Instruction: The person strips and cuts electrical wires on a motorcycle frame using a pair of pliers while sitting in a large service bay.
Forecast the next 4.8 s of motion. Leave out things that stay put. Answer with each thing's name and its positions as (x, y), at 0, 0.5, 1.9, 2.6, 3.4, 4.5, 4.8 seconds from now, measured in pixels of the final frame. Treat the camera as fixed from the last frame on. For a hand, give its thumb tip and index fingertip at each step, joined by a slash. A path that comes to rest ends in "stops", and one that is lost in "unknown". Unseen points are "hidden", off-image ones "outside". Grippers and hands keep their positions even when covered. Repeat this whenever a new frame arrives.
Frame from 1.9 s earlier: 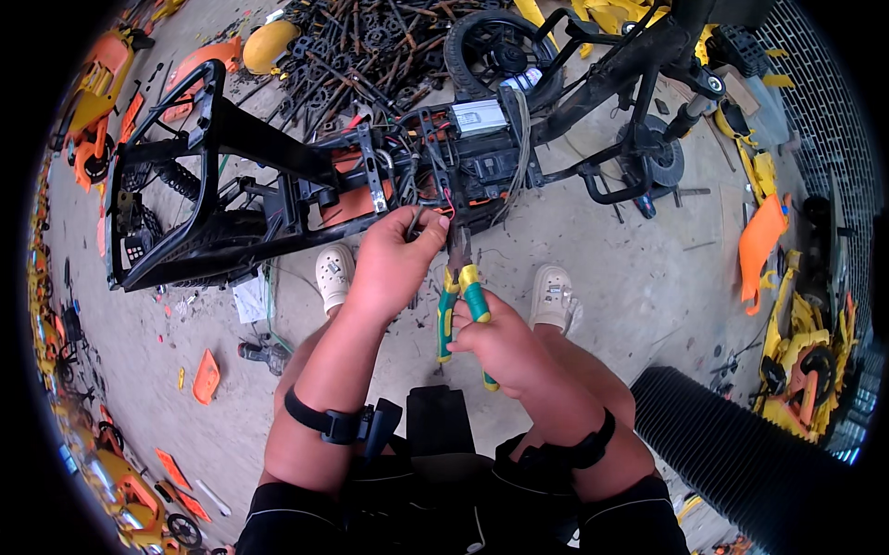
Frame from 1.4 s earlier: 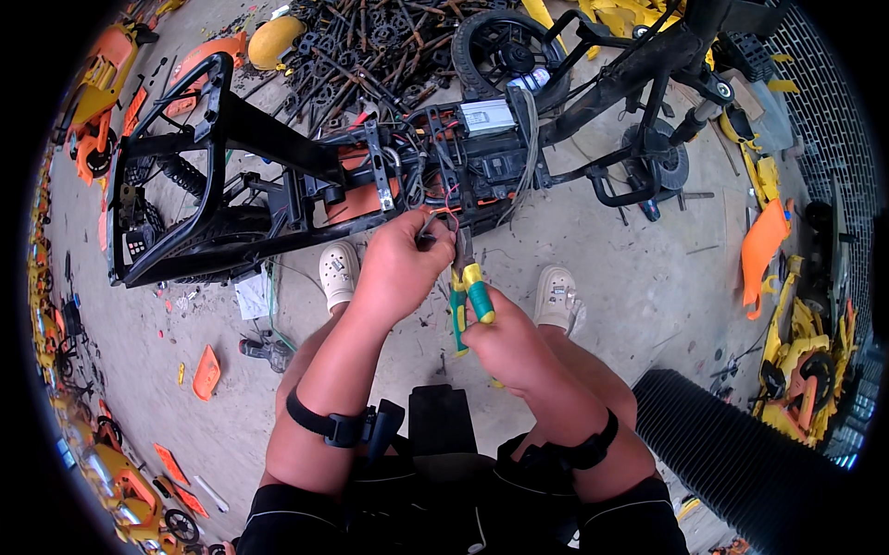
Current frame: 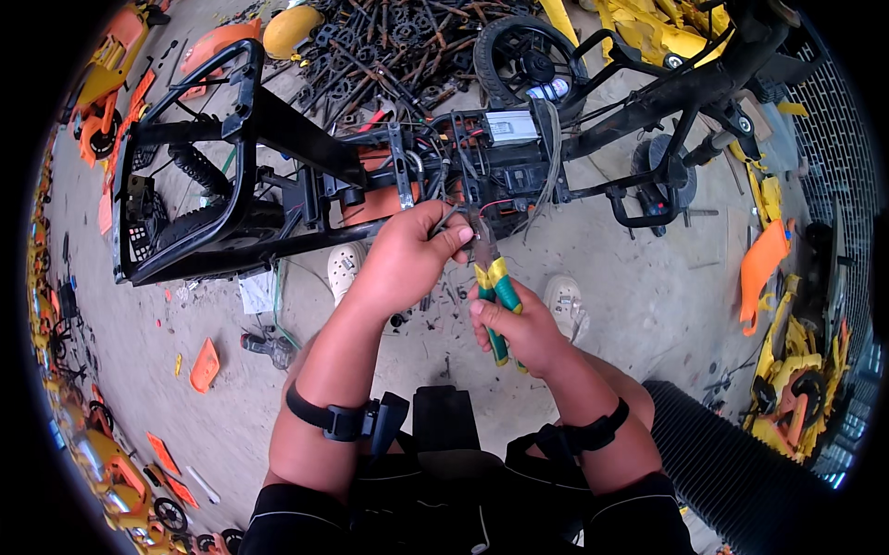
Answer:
green and yellow pliers: (492, 275) (489, 267) (540, 302) (535, 288) (503, 288) stops
grey cable piece with red inner wire: (447, 218) (449, 225) (486, 243) (457, 218) (451, 231) (462, 241) (463, 241)
left hand: (466, 232)/(462, 239) (455, 231)/(450, 225) (511, 248)/(513, 259) (482, 208)/(493, 212) (478, 228)/(484, 239) (492, 239)/(494, 242) (493, 240)/(495, 243)
right hand: (474, 305)/(472, 299) (479, 295)/(489, 282) (547, 328)/(509, 334) (519, 327)/(509, 305) (488, 328)/(481, 308) (487, 332)/(485, 312) (489, 331)/(488, 316)

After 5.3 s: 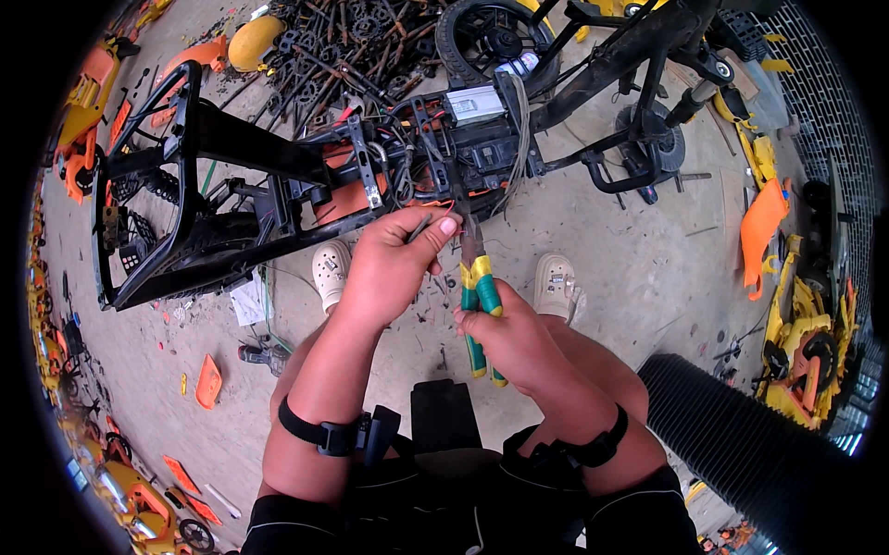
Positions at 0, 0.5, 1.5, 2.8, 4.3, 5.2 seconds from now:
green and yellow pliers: (475, 273) (473, 273) (469, 274) (483, 280) (472, 276) (566, 234)
grey cable piece with red inner wire: (422, 225) (417, 221) (389, 198) (430, 225) (423, 227) (369, 172)
left hand: (455, 222)/(457, 225) (446, 217)/(452, 221) (410, 193)/(423, 195) (461, 219)/(467, 218) (450, 217)/(459, 219) (377, 154)/(397, 159)
right hand: (461, 314)/(464, 303) (459, 314)/(460, 301) (453, 314)/(453, 300) (468, 322)/(462, 305) (460, 313)/(457, 298) (537, 264)/(543, 250)

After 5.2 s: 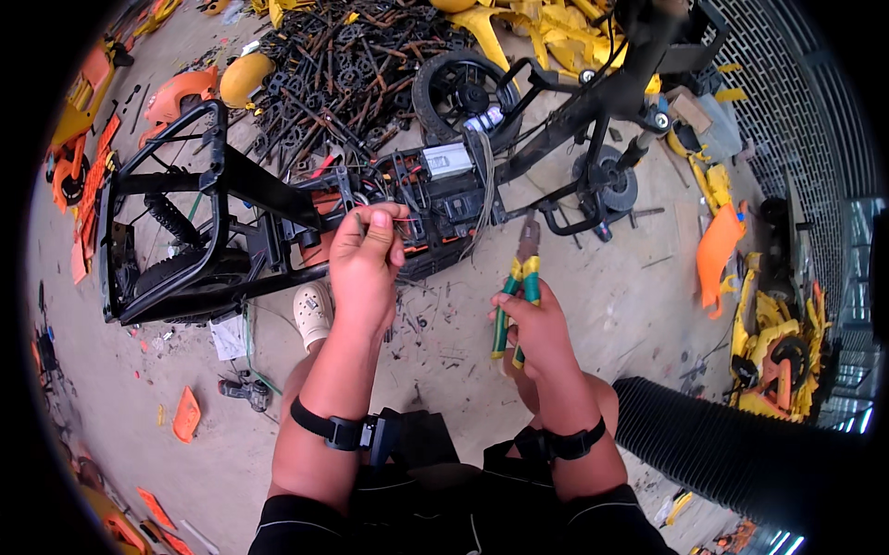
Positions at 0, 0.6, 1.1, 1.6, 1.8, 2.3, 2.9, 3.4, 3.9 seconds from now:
green and yellow pliers: (524, 271) (518, 292) (491, 293) (515, 301) (543, 296) (511, 299) (477, 301) stops
grey cable piece with red inner wire: (369, 222) (434, 252) (446, 274) (435, 277) (424, 302) (433, 292) (403, 269) (411, 274) (405, 269)
left hand: (377, 208)/(391, 213) (462, 241)/(474, 240) (471, 268)/(478, 265) (461, 278)/(463, 277) (452, 302)/(449, 296) (460, 291)/(464, 292) (428, 262)/(437, 262) (437, 265)/(445, 267) (429, 260)/(437, 263)
right hand: (501, 297)/(505, 285) (495, 326)/(504, 308) (478, 329)/(486, 315) (498, 333)/(496, 315) (524, 322)/(522, 304) (493, 326)/(491, 307) (464, 339)/(465, 312) (462, 340)/(466, 312) (467, 338)/(472, 315)

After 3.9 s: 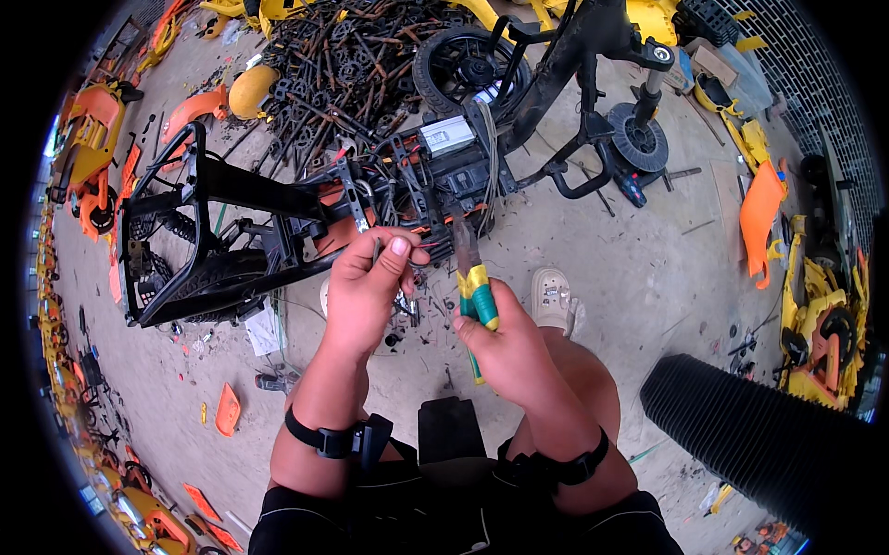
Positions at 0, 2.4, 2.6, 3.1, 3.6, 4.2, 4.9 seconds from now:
green and yellow pliers: (472, 280) (466, 287) (459, 290) (506, 266) (471, 289) stops
grey cable piece with red inner wire: (378, 248) (395, 253) (390, 256) (321, 247) (344, 241) (382, 250) (382, 248)
left hand: (400, 237)/(415, 239) (418, 245)/(430, 250) (414, 247)/(422, 249) (344, 233)/(356, 237) (355, 230)/(374, 236) (406, 241)/(417, 239) (406, 237)/(416, 236)
right hand: (459, 318)/(467, 293) (455, 326)/(463, 291) (445, 328)/(445, 296) (482, 295)/(491, 283) (469, 326)/(475, 282) (456, 326)/(460, 282) (458, 328)/(465, 283)

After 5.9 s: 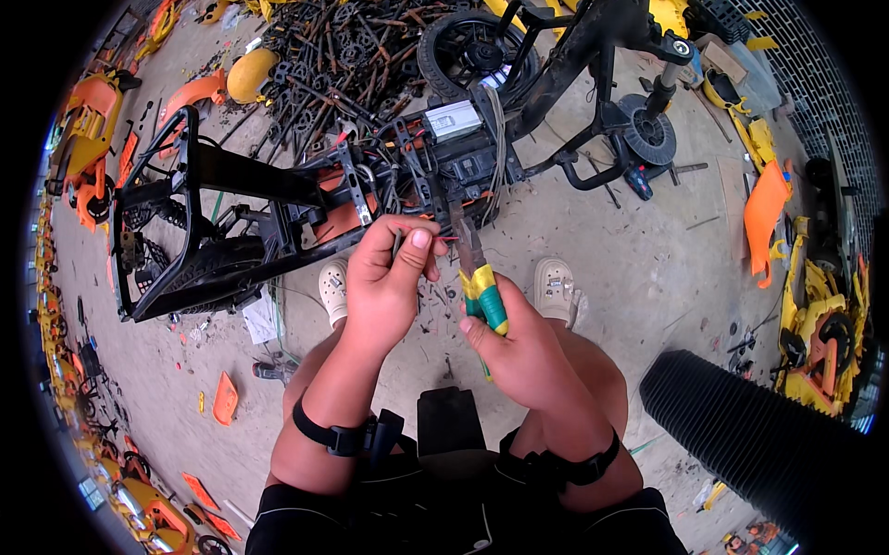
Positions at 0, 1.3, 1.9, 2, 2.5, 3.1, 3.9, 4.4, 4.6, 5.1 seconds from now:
green and yellow pliers: (478, 282) (476, 274) (469, 283) (471, 284) (467, 290) (487, 277) (496, 273) (514, 262) (514, 263) (486, 278)
grey cable piece with red inner wire: (399, 241) (371, 220) (401, 239) (404, 239) (389, 246) (364, 243) (378, 286) (397, 263) (413, 278) (427, 262)
left hand: (423, 232)/(434, 231) (378, 211)/(400, 213) (421, 228)/(436, 232) (424, 230)/(439, 234) (411, 236)/(422, 245) (378, 226)/(395, 238) (353, 220)/(367, 223) (429, 276)/(417, 276) (435, 283)/(419, 273) (431, 267)/(451, 239)
right hand: (465, 321)/(478, 280) (465, 315)/(476, 268) (457, 326)/(469, 278) (458, 325)/(468, 281) (452, 328)/(462, 285) (469, 308)/(480, 277) (482, 311)/(479, 282) (496, 300)/(496, 270) (498, 299)/(497, 270) (476, 321)/(472, 286)

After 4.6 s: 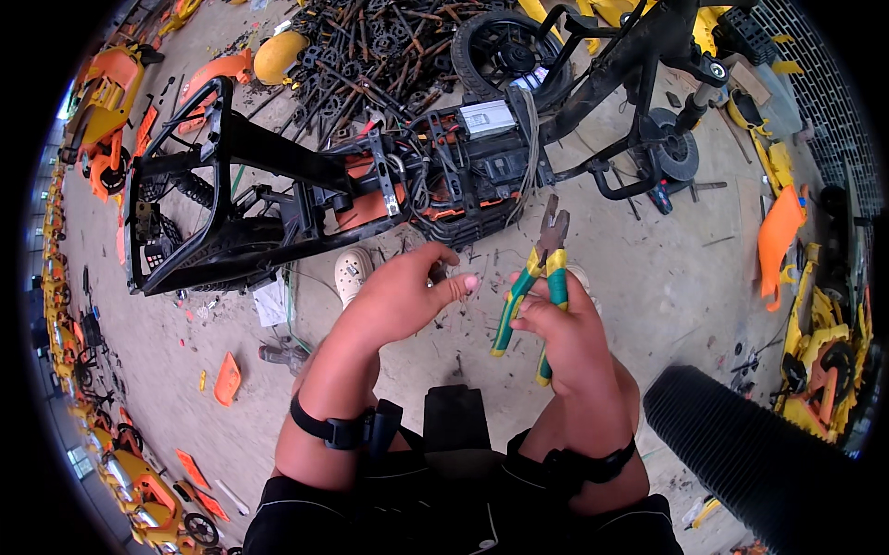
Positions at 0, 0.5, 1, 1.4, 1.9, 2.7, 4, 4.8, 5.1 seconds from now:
green and yellow pliers: (546, 265) (518, 278) (514, 281) (512, 281) (503, 281) (519, 286) (495, 310) stops
grey cable piece with red inner wire: (443, 272) (463, 257) (454, 233) (454, 241) (440, 262) (462, 320) (457, 321) (459, 325) (451, 331)
left hand: (465, 279)/(448, 268) (467, 262)/(489, 236) (448, 233)/(468, 232) (452, 238)/(471, 235) (416, 225)/(428, 216) (441, 233)/(448, 219) (425, 238)/(426, 228) (420, 227)/(422, 214) (414, 224)/(420, 209)
right hand: (528, 300)/(527, 271) (505, 320)/(503, 285) (501, 324)/(501, 286) (498, 325)/(498, 287) (483, 318)/(487, 285) (493, 324)/(494, 273) (447, 340)/(469, 285) (454, 341)/(472, 284) (455, 339)/(466, 295)

